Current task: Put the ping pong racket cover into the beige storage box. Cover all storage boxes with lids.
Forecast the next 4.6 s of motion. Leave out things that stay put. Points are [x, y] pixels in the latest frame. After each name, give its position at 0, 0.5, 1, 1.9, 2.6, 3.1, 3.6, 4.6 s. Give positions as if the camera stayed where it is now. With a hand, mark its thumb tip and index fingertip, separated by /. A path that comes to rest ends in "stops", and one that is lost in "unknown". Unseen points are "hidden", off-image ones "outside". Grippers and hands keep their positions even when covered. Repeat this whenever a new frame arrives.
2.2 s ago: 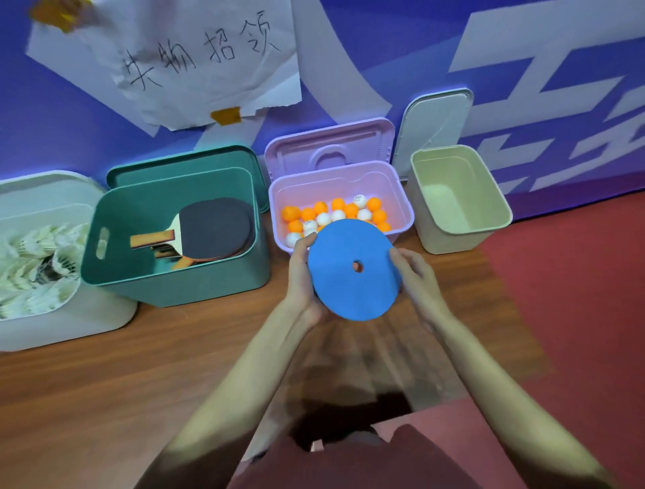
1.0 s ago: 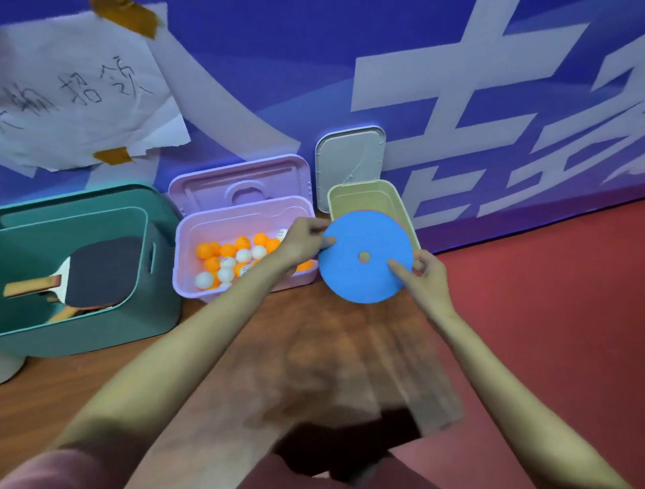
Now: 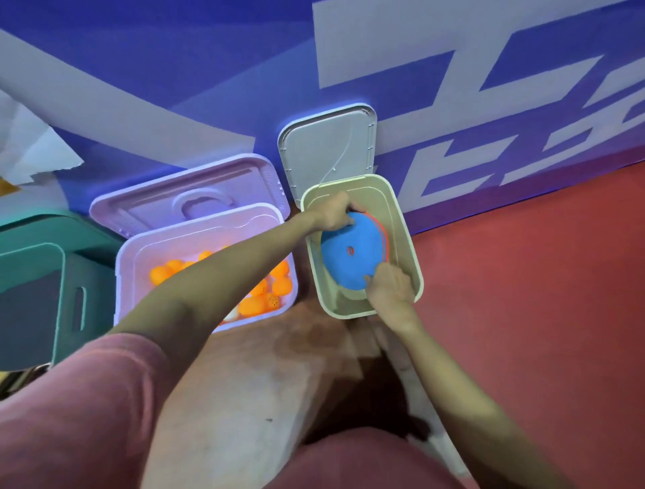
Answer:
small light grey lid: [329, 151] [329, 151] [329, 151] [332, 158] [358, 234] [360, 246] stops
left hand: [345, 222]/[362, 217] [320, 207]/[324, 196] [302, 238]/[293, 239] [275, 153]/[284, 155] [331, 302]/[334, 293] [332, 312]/[331, 302] [328, 314]/[326, 314] [317, 228]/[299, 200]
right hand: [368, 276]/[379, 273] [392, 272]/[406, 238] [411, 271]/[405, 247] [360, 141]/[372, 133] [423, 257]/[418, 238] [418, 286]/[415, 265] [415, 287]/[407, 267] [355, 216]/[359, 187]

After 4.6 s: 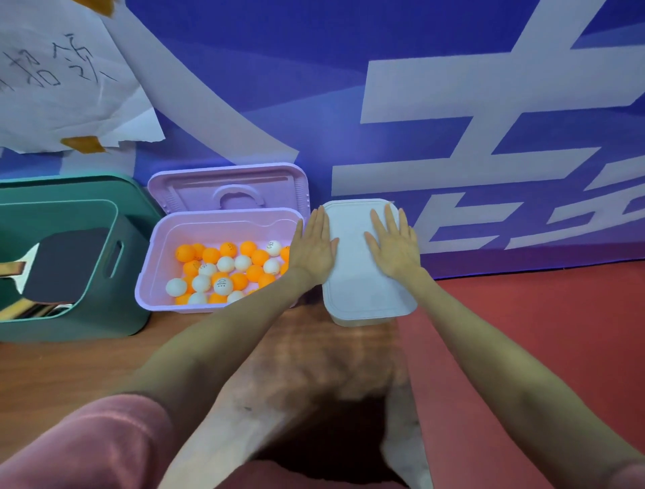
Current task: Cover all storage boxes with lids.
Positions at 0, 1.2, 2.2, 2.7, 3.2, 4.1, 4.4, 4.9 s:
purple lid with handle: [230, 192] [230, 194] [221, 189] [207, 223] [227, 241] [223, 256] stops
left hand: [333, 237]/[323, 210] [170, 189]/[165, 168] [153, 187]/[163, 169] [134, 242]/[137, 238] [154, 285]/[166, 266] [149, 312]/[160, 298] [154, 314]/[166, 303] [165, 314]/[166, 307]
right hand: [368, 234]/[376, 210] [265, 197]/[270, 163] [252, 171]/[251, 173] [241, 235]/[239, 238] [247, 281]/[245, 266] [246, 315]/[240, 294] [260, 313]/[250, 294] [258, 310]/[250, 295]

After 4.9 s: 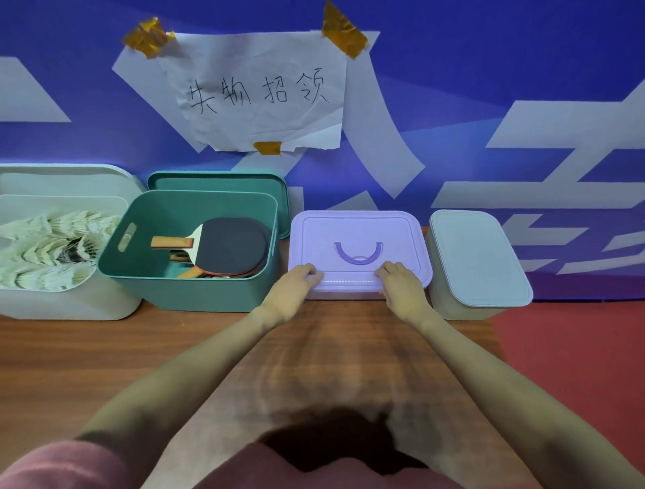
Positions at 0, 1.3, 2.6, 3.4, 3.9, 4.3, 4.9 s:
dark green lid: [219, 184] [219, 184] [219, 184] [220, 186] [216, 182] [201, 194] [206, 235]
dark green storage box with paddles: [192, 249] [192, 249] [245, 256] [261, 281] stops
left hand: [320, 289]/[317, 283] [164, 260]/[164, 241] [126, 218]/[129, 217] [155, 177]/[156, 174] [146, 170]/[149, 169] [117, 196]/[119, 190] [128, 277]/[129, 272]
right hand: [393, 293]/[383, 280] [264, 259]/[279, 230] [279, 244]/[281, 207] [260, 187]/[264, 170] [271, 177]/[271, 174] [269, 200]/[266, 194] [263, 275]/[270, 262]

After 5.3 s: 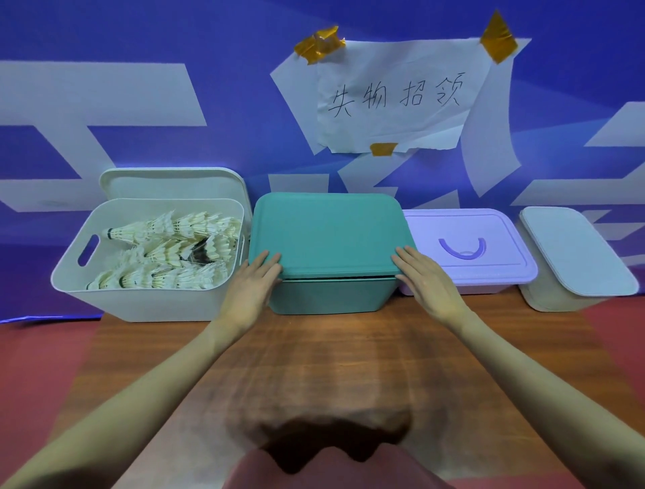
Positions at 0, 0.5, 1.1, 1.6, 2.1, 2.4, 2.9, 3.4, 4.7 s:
dark green storage box with paddles: [333, 289] [333, 289] [333, 289] [333, 289] [331, 291] [330, 291] [330, 293] [329, 292] [317, 291]
left hand: [273, 284]/[273, 278] [265, 292]/[273, 276] [259, 293]/[272, 275] [276, 272]/[269, 265] [255, 248]/[249, 253] [250, 249]/[248, 252] [252, 256]/[250, 252] [256, 262]/[250, 270] [125, 172]/[122, 156]
right hand: [399, 273]/[398, 259] [401, 271]/[399, 259] [400, 277]/[399, 263] [396, 263]/[398, 263] [409, 246]/[406, 247] [408, 243]/[407, 245] [409, 242]/[410, 243] [403, 250]/[401, 230] [220, 193]/[220, 164]

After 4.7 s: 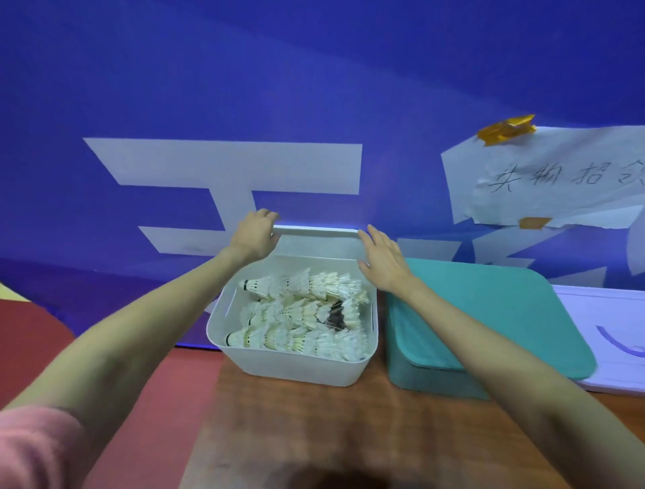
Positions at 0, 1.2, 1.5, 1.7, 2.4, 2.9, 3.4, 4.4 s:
large white lid: [314, 243] [293, 245] [284, 287] [288, 297] [292, 300] [291, 301] [292, 303] [299, 301]
left hand: [277, 232]/[274, 216] [230, 240]/[237, 235] [217, 324]/[231, 311] [222, 339]/[235, 333] [211, 325]/[204, 323] [210, 332]/[213, 331] [214, 320]/[217, 321] [255, 276]/[248, 260]
right hand: [362, 257]/[363, 229] [364, 251]/[361, 250] [355, 323]/[350, 316] [354, 350]/[350, 338] [355, 338]/[376, 319] [352, 333]/[377, 317] [360, 338]/[370, 314] [345, 288]/[353, 266]

